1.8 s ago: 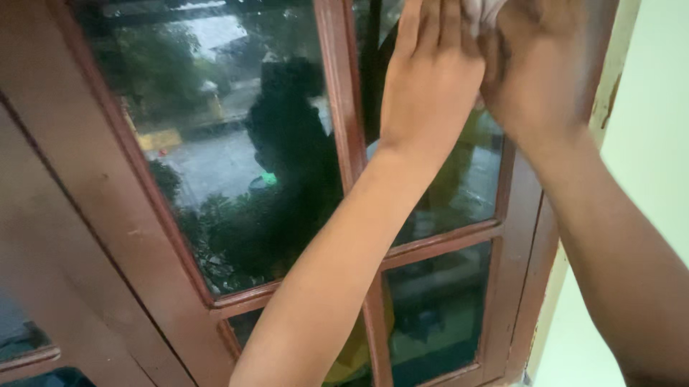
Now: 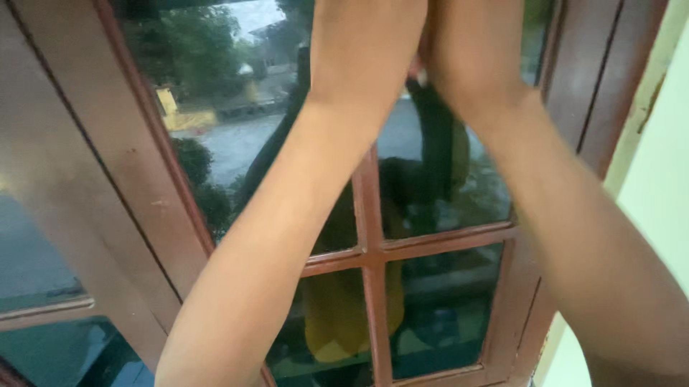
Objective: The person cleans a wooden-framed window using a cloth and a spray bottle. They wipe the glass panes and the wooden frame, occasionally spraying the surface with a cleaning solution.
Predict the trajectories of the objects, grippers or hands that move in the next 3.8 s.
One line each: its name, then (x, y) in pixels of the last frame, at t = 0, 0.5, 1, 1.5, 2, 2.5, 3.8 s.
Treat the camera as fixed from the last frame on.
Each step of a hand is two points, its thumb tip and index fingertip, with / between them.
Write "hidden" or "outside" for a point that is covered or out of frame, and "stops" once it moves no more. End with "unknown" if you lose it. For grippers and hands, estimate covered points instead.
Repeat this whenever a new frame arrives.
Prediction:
pink and white patterned cloth: (418, 67) (453, 33) (450, 181) (407, 176) (310, 190) outside (223, 126)
left hand: (391, 53)/(390, 31) (427, 47)/(430, 26) (430, 208)/(435, 179) (390, 219)/(387, 194) (297, 241)/(306, 197) (291, 89)/(272, 34) (224, 203)/(211, 158)
right hand: (427, 46)/(431, 25) (457, 59)/(459, 34) (456, 214)/(456, 191) (417, 203)/(411, 183) (339, 238)/(326, 212) (337, 91)/(296, 45) (260, 183)/(240, 170)

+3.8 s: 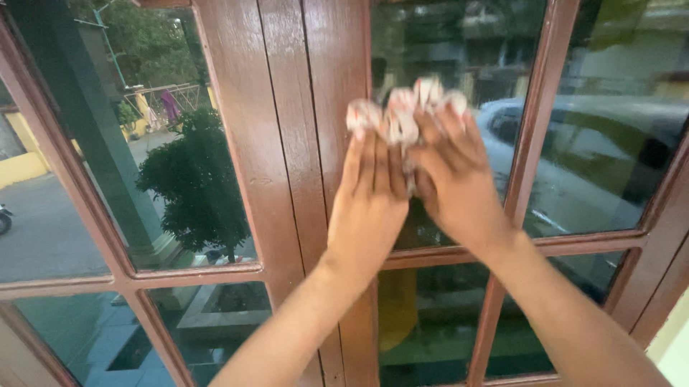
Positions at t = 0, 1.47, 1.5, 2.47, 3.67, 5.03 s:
pink and white patterned cloth: (405, 118) (478, 78) (479, 83) hidden (432, 226) (590, 166)
right hand: (424, 172)/(415, 158) (494, 139)/(497, 106) (492, 151)/(496, 117) (473, 100)/(477, 79) (450, 256)/(441, 244) (564, 208)/(585, 183)

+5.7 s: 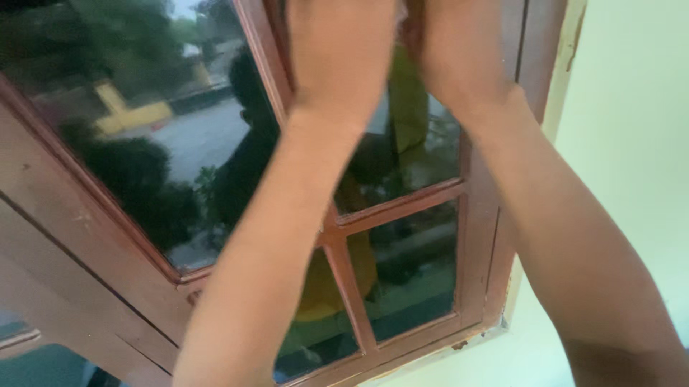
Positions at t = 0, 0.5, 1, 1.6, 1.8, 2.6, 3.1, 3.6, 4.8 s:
pink and white patterned cloth: (403, 15) (394, 150) outside (456, 154) (425, 172) (396, 255) (433, 242) (397, 301) outside
right hand: (419, 33)/(411, 6) (405, 186)/(402, 146) outside (448, 193)/(458, 163) (420, 213)/(423, 192) (402, 283)/(401, 262) (435, 265)/(435, 246) (389, 321)/(396, 299) outside

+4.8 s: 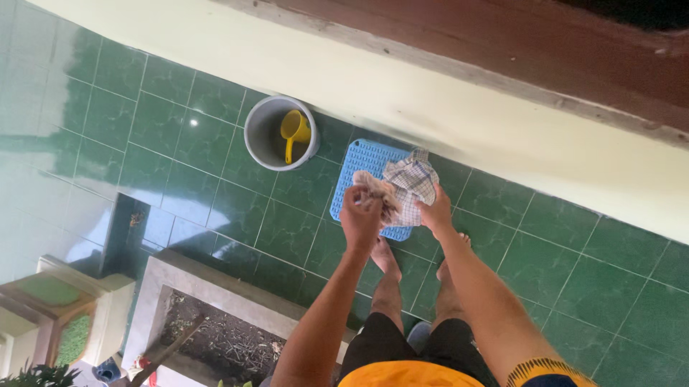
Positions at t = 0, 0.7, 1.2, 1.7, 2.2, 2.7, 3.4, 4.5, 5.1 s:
pink and white patterned cloth: (374, 192) (373, 178) (336, 207) (336, 207) hidden hidden hidden hidden hidden
white and blue checked cloth: (411, 185) (433, 179) (447, 214) outside hidden hidden hidden hidden hidden
left hand: (379, 202)/(366, 192) (381, 183)/(372, 168) (444, 203)/(425, 174) (518, 362)/(513, 329) unknown
right hand: (415, 205)/(435, 185) (456, 206)/(454, 196) (448, 213)/(448, 203) (494, 309)/(502, 289) unknown

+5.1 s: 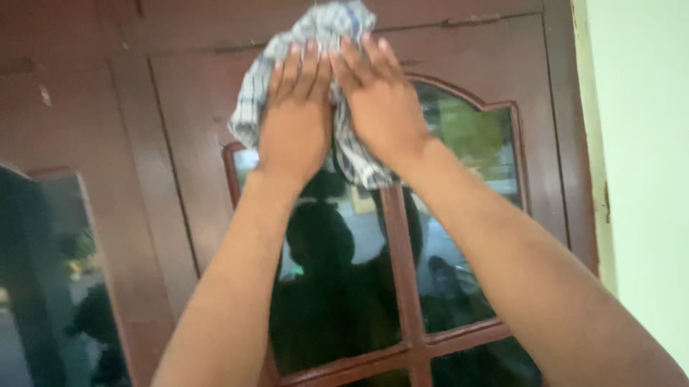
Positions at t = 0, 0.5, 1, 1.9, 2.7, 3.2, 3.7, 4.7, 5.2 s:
white and blue checked cloth: (321, 81) (366, 90) (390, 86) (451, 88) (445, 71) (460, 128) (452, 59) (456, 123) (456, 153)
left hand: (327, 95)/(328, 49) (372, 73)/(374, 40) unknown
right hand: (354, 86)/(338, 49) (400, 77)/(385, 46) (425, 81)/(414, 58) (486, 85)/(472, 45) (472, 58)/(469, 54) (499, 130)/(476, 100) (488, 49)/(479, 33) (505, 126)/(484, 87) (501, 164)/(484, 127)

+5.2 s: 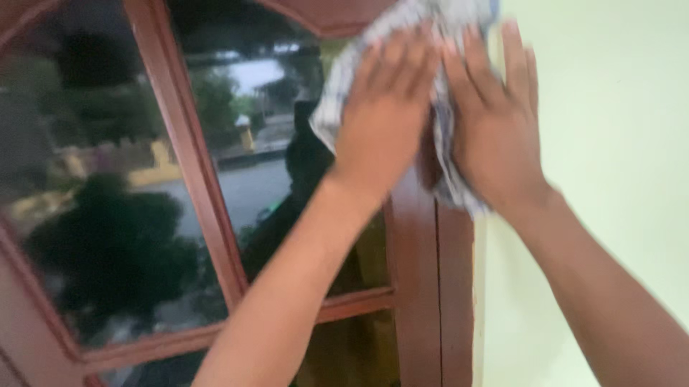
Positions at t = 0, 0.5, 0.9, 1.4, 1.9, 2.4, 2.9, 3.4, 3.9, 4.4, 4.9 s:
white and blue checked cloth: (415, 86) (412, 142) (443, 254) (428, 316) (417, 335) outside outside outside outside (240, 377) outside
left hand: (420, 94)/(432, 44) (420, 132)/(430, 95) (446, 266)/(456, 232) (426, 331)/(434, 301) (420, 357)/(423, 333) outside outside outside outside outside/(238, 376) outside

